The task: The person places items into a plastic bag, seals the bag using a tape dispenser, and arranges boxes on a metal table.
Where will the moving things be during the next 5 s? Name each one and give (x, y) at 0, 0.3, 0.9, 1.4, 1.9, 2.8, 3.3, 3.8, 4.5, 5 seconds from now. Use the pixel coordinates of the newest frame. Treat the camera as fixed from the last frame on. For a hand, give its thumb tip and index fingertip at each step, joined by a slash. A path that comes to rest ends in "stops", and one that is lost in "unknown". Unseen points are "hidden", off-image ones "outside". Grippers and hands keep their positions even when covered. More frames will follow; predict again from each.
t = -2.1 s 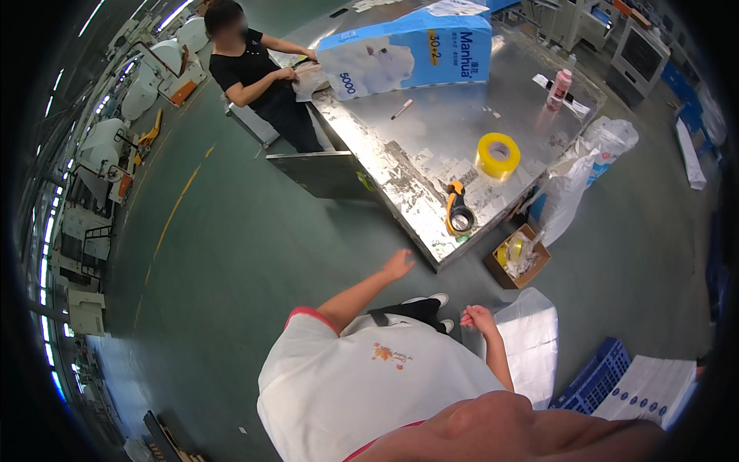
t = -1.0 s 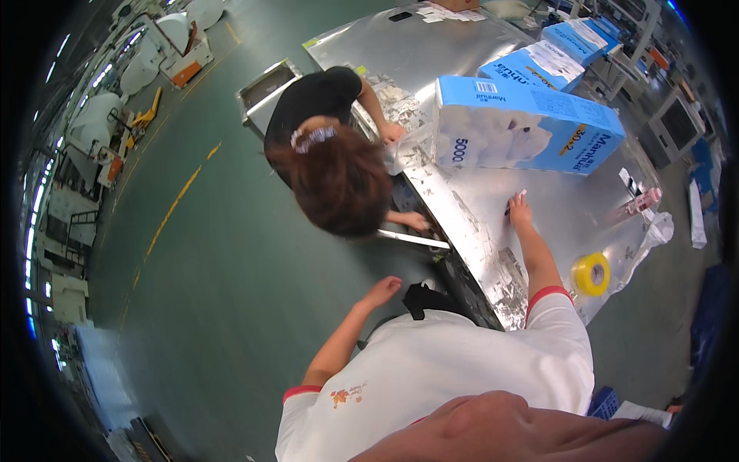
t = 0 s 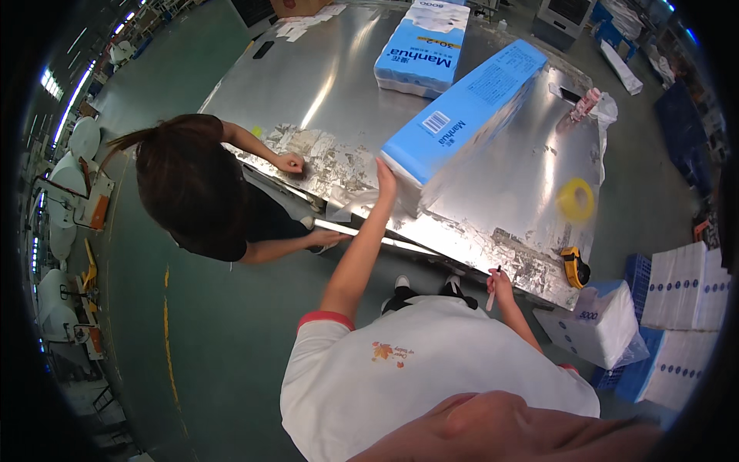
blue Manhua tissue pack: (468, 121) (492, 143) (482, 150) (494, 158) (502, 153) (500, 155) (497, 154) (496, 154) (497, 155) (493, 160)
pink utility knife: (493, 291) (496, 280) (493, 269) (476, 255) (471, 250) (472, 251) (470, 253) (473, 254) (467, 253) (465, 253)
left hand: (378, 157)/(392, 152) (433, 212)/(439, 205) (451, 246)/(446, 244) (451, 257)/(449, 256) (456, 257)/(455, 257) stops
right hand: (494, 273)/(489, 271) (496, 261)/(484, 263) (486, 282)/(483, 272) (480, 260)/(489, 261) (485, 254)/(497, 253) (482, 255)/(494, 255) (480, 256)/(492, 256) (481, 257)/(492, 258) (477, 258)/(489, 260) (483, 259)/(494, 260)

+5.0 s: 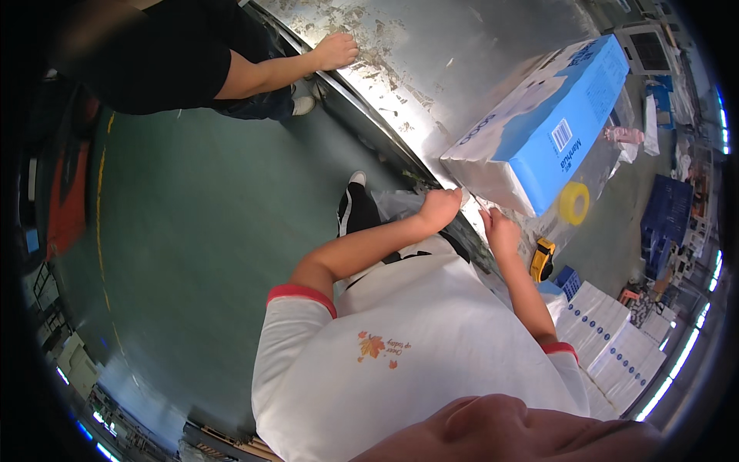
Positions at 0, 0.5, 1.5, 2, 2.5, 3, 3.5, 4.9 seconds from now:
pink utility knife: (479, 204) (479, 206) (478, 222) (472, 216) (473, 209) (470, 202) (464, 226) (463, 205)
left hand: (451, 201)/(452, 199) (450, 201)/(450, 199) (440, 206)/(440, 176) (461, 184)/(456, 181) (457, 184)/(450, 183) (457, 182)/(450, 181) (388, 181)/(388, 171) (445, 179)/(443, 185)
right hand: (484, 216)/(493, 222) (482, 213)/(491, 219) (482, 237)/(482, 242) (475, 234)/(473, 233) (474, 221)/(475, 224) (470, 214)/(471, 217) (465, 238)/(463, 239) (464, 216)/(466, 220)

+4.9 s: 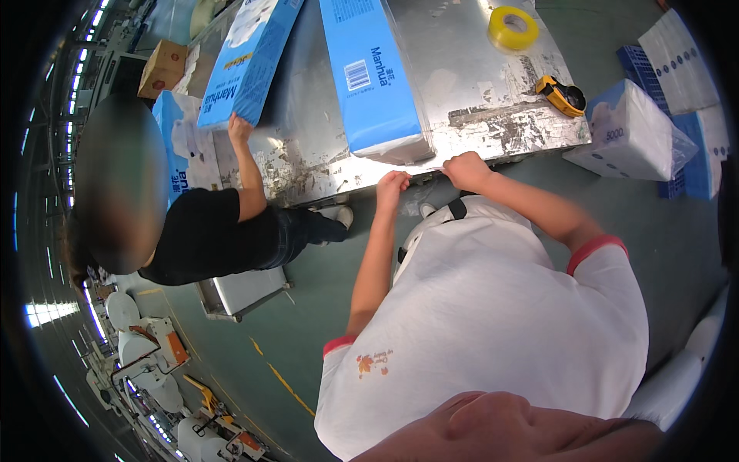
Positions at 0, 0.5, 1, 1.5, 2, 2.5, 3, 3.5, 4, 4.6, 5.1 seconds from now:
blue Manhua tissue pack: (372, 69) (372, 69) (372, 70) (372, 71) (370, 69) (369, 68) (366, 44) (369, 38) (363, 45) (356, 54) (370, 49)
pink utility knife: (434, 170) (448, 174) (432, 169) (429, 167) (427, 163) (475, 155) (434, 45) (454, 67) (473, 46) outside outside
left hand: (404, 175)/(409, 178) (408, 174)/(402, 170) (406, 167)/(403, 167) (407, 168)/(404, 169) (406, 168)/(404, 171) (384, 221)/(379, 222) (340, 126)/(348, 113) (358, 140)/(356, 130) (349, 150)/(352, 141) (343, 162)/(348, 155) (366, 147)/(363, 136)
right hand: (444, 174)/(452, 172) (457, 180)/(459, 180) (442, 175)/(450, 175) (441, 175)/(449, 173) (438, 171)/(445, 168) (482, 162)/(490, 169) (428, 62)/(422, 68) (447, 76)/(445, 72) (468, 51)/(466, 46) (405, 72)/(402, 67) (416, 76)/(396, 86)

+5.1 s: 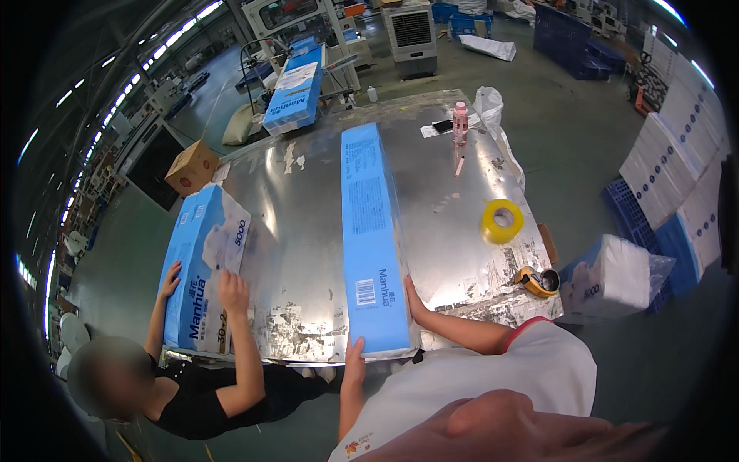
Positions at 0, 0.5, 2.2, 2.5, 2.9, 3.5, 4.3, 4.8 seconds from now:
blue Manhua tissue pack: (375, 240) (327, 279) (232, 262) stops
orange tape dispenser: (536, 281) (536, 281) (536, 281) (536, 281) (531, 280) (662, 274) (670, 249) (662, 250)
left hand: (360, 341)/(358, 328) (311, 384)/(314, 370) (426, 395)/(424, 396) (534, 326)/(527, 323) (531, 287)/(527, 288) (656, 284)/(651, 290) (664, 242)/(662, 247) (631, 238)/(629, 239)
right hand: (410, 279)/(392, 282) (363, 315)/(350, 320) (522, 390)/(519, 392) (570, 372)/(566, 372) (604, 341)/(599, 341) (660, 273)/(648, 272) (663, 263)/(657, 261) (657, 261)/(653, 271)

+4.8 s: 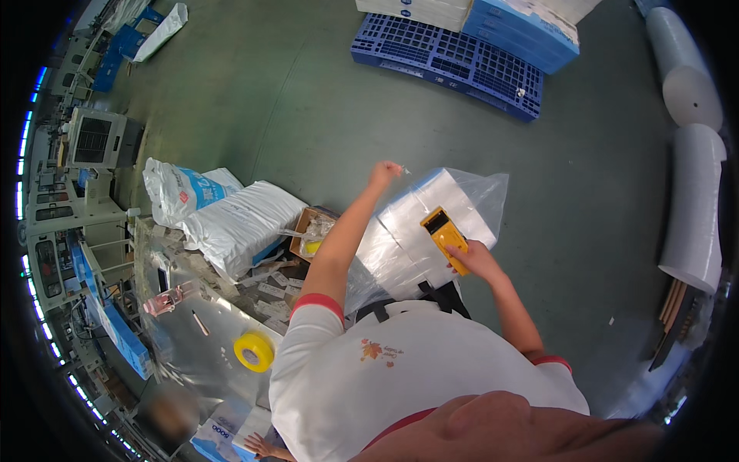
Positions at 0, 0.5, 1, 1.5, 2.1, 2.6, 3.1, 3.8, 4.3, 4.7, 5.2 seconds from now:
orange tape dispenser: (446, 239) (465, 238) (465, 217) (488, 277) (477, 265) (485, 288) (447, 284) (431, 279) (435, 286) (452, 304) (465, 315)
clear plastic bag of tissue packs: (425, 233) (425, 233) (416, 234) (417, 229) (426, 232) (446, 241) (427, 244) (418, 247) (424, 246) (439, 255) (429, 247)
left hand: (400, 170)/(399, 171) (403, 176)/(391, 167) (458, 257)/(458, 241) (443, 234)/(436, 215) (442, 239)/(436, 218) (479, 265)/(479, 258) (381, 207)/(381, 208) (371, 203)/(367, 196) (417, 289)/(414, 268) (413, 286)/(413, 264) (379, 293)/(370, 294)
right hand: (450, 248)/(453, 257) (467, 239)/(469, 250) (471, 219)/(465, 228) (492, 287)/(489, 291) (480, 272)/(484, 276) (490, 308)/(498, 300) (452, 291)/(454, 300) (437, 283)/(436, 292) (441, 297)/(441, 302) (453, 305)/(454, 311) (464, 311)/(465, 315)

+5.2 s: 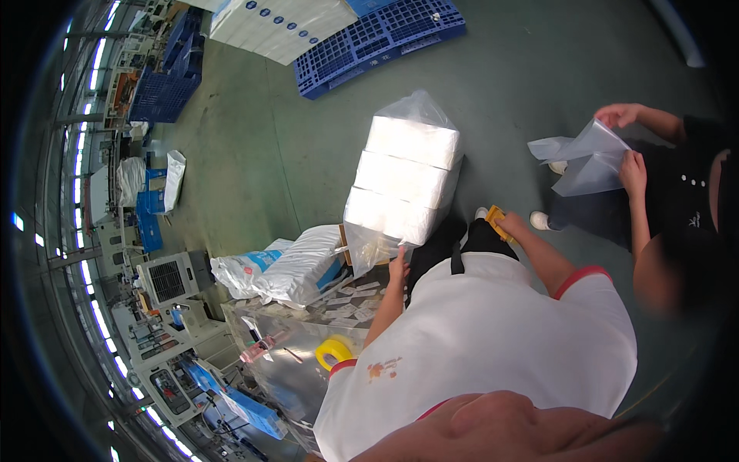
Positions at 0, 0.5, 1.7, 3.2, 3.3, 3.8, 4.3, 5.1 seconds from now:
orange tape dispenser: (499, 223) (400, 193) (420, 178) (370, 215) (368, 202) (372, 181) (371, 188) (414, 78)
clear plastic bag of tissue packs: (402, 179) (394, 179) (390, 161) (378, 204) (378, 204) (392, 183) (413, 178) (387, 172)
left hand: (401, 247)/(402, 254) (368, 254)/(369, 250) (393, 197)/(382, 197) (375, 254)/(377, 250) (373, 247)/(375, 243) (387, 223)/(390, 237) (468, 98)/(465, 98) (410, 153)/(398, 155)
right hand: (493, 220)/(501, 225) (402, 206)/(422, 201) (427, 181)/(439, 170) (371, 211)/(378, 195) (368, 198)/(375, 183) (369, 182)/(379, 167) (366, 188)/(379, 178) (412, 76)/(420, 68)

